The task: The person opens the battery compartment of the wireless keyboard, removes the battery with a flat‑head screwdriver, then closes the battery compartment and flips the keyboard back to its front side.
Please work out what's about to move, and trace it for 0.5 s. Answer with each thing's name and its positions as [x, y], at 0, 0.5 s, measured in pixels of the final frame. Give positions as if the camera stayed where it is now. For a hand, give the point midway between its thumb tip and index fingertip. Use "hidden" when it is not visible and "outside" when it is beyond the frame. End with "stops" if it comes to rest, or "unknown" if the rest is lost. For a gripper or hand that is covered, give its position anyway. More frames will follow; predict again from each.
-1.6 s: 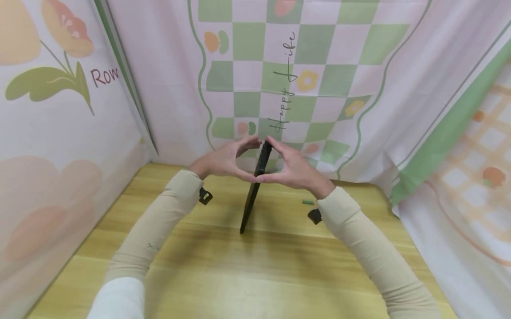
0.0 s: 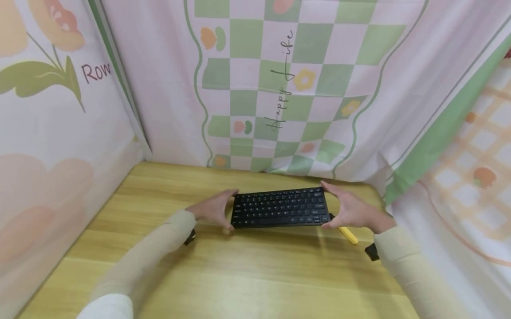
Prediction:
black wireless keyboard: [279, 208] [266, 218]
left hand: [247, 210] [235, 211]
right hand: [333, 203] [318, 218]

